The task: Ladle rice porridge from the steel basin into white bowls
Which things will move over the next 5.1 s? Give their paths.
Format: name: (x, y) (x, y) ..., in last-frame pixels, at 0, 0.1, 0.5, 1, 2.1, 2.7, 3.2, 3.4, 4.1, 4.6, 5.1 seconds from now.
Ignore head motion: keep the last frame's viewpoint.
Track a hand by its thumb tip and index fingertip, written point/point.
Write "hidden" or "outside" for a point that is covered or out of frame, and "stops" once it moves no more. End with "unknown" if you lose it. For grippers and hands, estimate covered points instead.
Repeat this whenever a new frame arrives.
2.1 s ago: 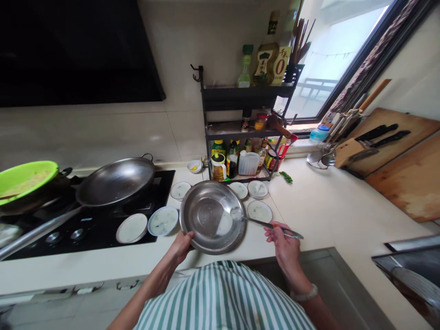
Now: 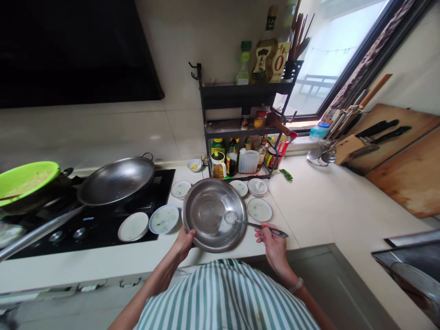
steel ladle: (252, 225) (252, 224) (258, 222) (284, 221) (245, 227) (252, 228) (255, 229) (260, 226) (282, 220) (282, 222) (248, 227)
right hand: (263, 224)/(261, 224) (263, 224)/(261, 224) (270, 223)/(269, 223) (293, 226)/(289, 223) (255, 231)/(251, 228) (263, 227)/(261, 227) (264, 228)/(263, 228) (272, 226)/(270, 227) (290, 232)/(285, 226) (289, 234)/(282, 227) (253, 235)/(248, 230)

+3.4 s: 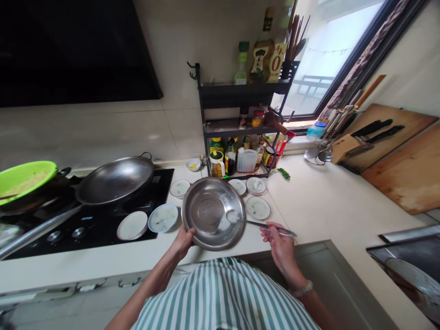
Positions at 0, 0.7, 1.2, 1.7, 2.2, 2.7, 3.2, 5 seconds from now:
steel basin: (213, 214) (213, 214) (213, 214) (214, 214) (212, 214) (209, 210) (210, 200) (249, 187)
steel ladle: (258, 224) (280, 217) (280, 219) (247, 225) (250, 225) (275, 219) (283, 218) (285, 209)
left hand: (199, 231)/(197, 224) (198, 231)/(197, 224) (197, 230)/(196, 224) (199, 230)/(197, 224) (196, 230)/(195, 223) (193, 229)/(192, 223) (195, 219)/(194, 214) (233, 207)/(229, 194)
right hand: (269, 223)/(268, 224) (287, 229)/(282, 223) (286, 230)/(279, 224) (251, 232)/(246, 228) (259, 224)/(258, 225) (285, 219)/(285, 218) (292, 228)/(286, 223) (301, 212)/(294, 210)

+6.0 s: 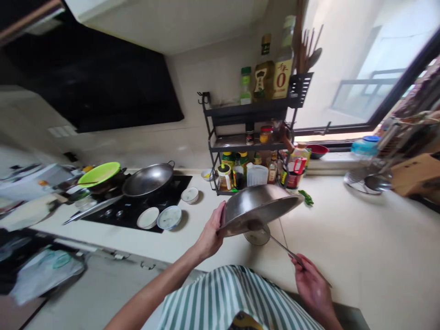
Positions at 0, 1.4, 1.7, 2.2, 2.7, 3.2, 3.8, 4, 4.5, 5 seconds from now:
steel basin: (260, 209) (244, 202) (233, 200) (226, 201) (224, 198) (218, 202) (211, 207) (206, 216) (196, 226) (196, 227)
steel ladle: (284, 247) (283, 248) (287, 248) (284, 243) (287, 246) (289, 248) (289, 246) (286, 244) (281, 244) (261, 240)
left hand: (221, 229)/(225, 202) (215, 221)/(215, 198) (210, 221)/(209, 203) (206, 224)/(205, 209) (203, 216)/(204, 201) unknown
right hand: (302, 260)/(300, 256) (301, 262)/(301, 258) (308, 259)/(307, 261) (308, 250)/(300, 253) (306, 258)/(307, 256) (309, 261)/(309, 259) (309, 259)/(309, 257) (307, 259)/(308, 256) (305, 259)/(305, 256) (289, 253)/(290, 250)

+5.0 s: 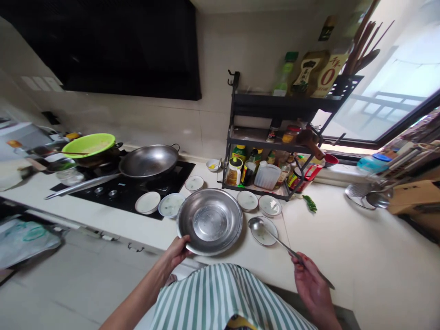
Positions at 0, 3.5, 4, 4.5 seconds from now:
steel basin: (210, 222) (213, 213) stops
steel ladle: (285, 247) (180, 219) stops
white bowl with dark rim and pink pattern: (147, 203) (118, 175) (127, 159) (134, 159)
left hand: (193, 240)/(192, 235) (117, 174)/(131, 180) (129, 156)/(134, 161) (141, 153)/(137, 156)

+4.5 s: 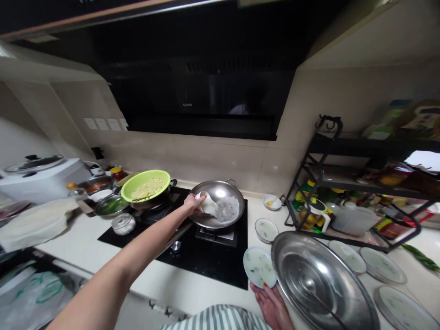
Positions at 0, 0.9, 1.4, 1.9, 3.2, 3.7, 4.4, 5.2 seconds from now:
white bowl with dark rim and pink pattern: (207, 204) (205, 196) (205, 199) (204, 199) (200, 196) (203, 199) stops
white bowl with blue pattern: (260, 268) (259, 273) (261, 279) (254, 275) (234, 199) (227, 196) stops
left hand: (207, 195)/(200, 196) (208, 203)/(204, 191) (207, 203)/(203, 192) (208, 206)/(205, 193) (205, 205)/(202, 192) (205, 212)/(210, 195) stops
right hand: (265, 285)/(265, 281) (263, 292)/(269, 288) (265, 299)/(271, 281) (262, 294)/(264, 277) (238, 198)/(241, 195) (232, 205)/(227, 187) stops

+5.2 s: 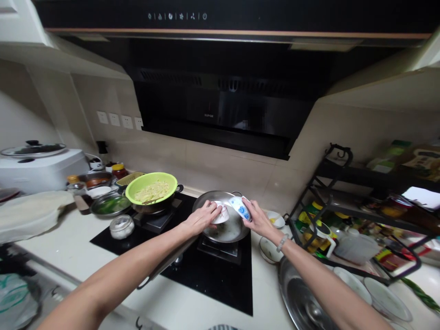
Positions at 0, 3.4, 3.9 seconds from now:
white bowl with dark rim and pink pattern: (219, 213) hidden outside
white bowl with blue pattern: (241, 208) outside outside
right hand: (245, 219)/(241, 198) outside outside

